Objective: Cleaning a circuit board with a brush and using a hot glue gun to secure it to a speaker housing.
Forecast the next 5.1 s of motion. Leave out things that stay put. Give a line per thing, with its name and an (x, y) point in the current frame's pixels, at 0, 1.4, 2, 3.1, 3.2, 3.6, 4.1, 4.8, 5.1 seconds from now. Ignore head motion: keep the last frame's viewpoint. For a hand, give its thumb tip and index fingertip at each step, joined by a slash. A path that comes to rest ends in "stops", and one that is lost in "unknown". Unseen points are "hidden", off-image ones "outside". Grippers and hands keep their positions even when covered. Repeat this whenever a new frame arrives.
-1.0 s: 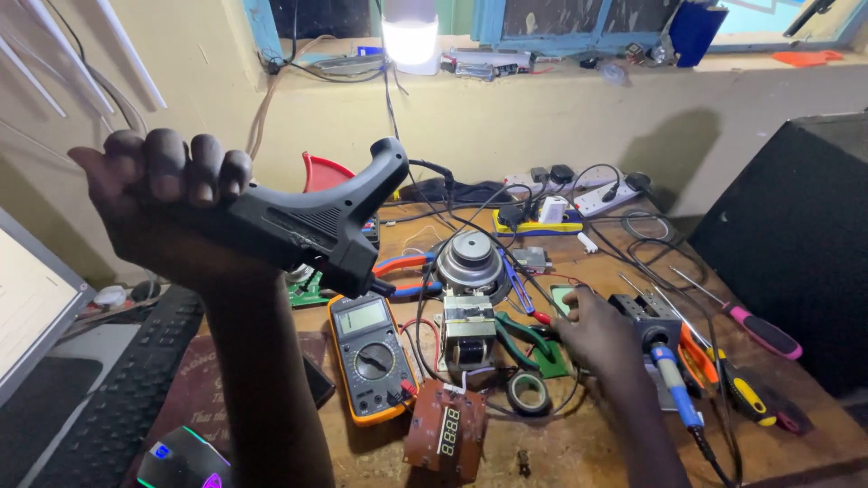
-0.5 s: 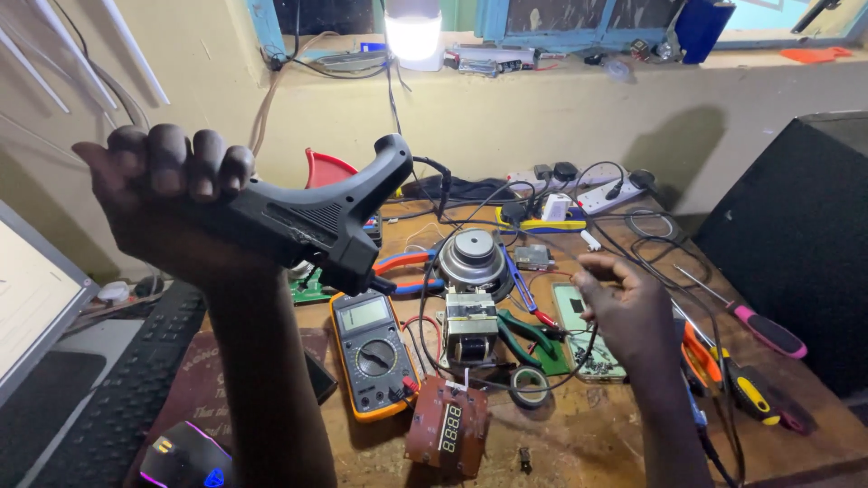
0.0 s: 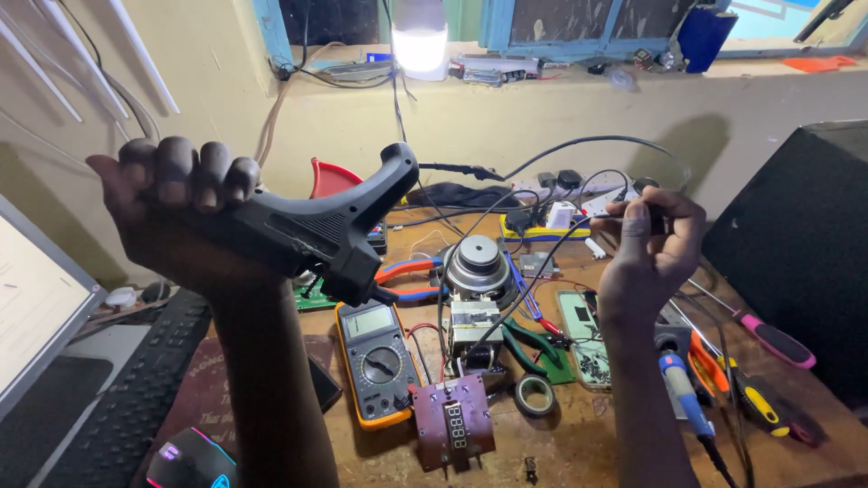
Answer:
black hot glue gun: (309, 230) (327, 228) (323, 226) (391, 244) (397, 243) (442, 226) (510, 200) (479, 202) (487, 241)
brown circuit board with digit display: (453, 422) (460, 452) (476, 259) (459, 319) stops
black power cord: (590, 221) (577, 276) (577, 276) (491, 221) (489, 211) (495, 381) stops
left hand: (101, 166)/(151, 187) (141, 143)/(193, 164) (138, 146)/(190, 165) (255, 142)/(294, 162) (280, 142)/(320, 163) (323, 157)/(359, 168) (386, 170)/(407, 167) (367, 214)/(380, 206) (401, 265)/(410, 264)
right hand: (641, 206)/(647, 195) (476, 410)/(437, 403) (505, 248)/(508, 251) (487, 224)/(494, 235) (496, 216)/(494, 213) (453, 256)/(433, 224) (512, 246)/(531, 234) (483, 227)/(483, 214) (494, 255)/(497, 238)

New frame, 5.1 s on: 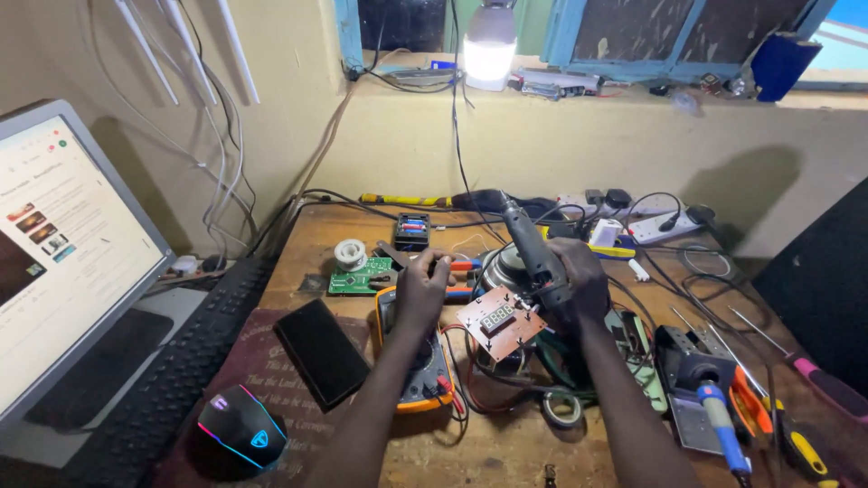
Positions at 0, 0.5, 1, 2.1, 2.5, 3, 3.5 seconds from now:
black hot glue gun: (533, 249) (522, 259) (523, 259) (522, 255) (520, 255) (515, 256) (513, 256)
left hand: (450, 261)/(458, 262) (454, 272)/(462, 271) (453, 274)/(462, 271) (495, 296)/(496, 290) (495, 294)/(494, 290) (482, 283)/(479, 284) (477, 297)/(478, 292)
right hand: (539, 264)/(543, 247) (545, 275)/(547, 246) (545, 265)/(560, 251) (554, 277)/(547, 246) (544, 271)/(547, 248) (529, 272)/(544, 250) (539, 272)/(541, 248)

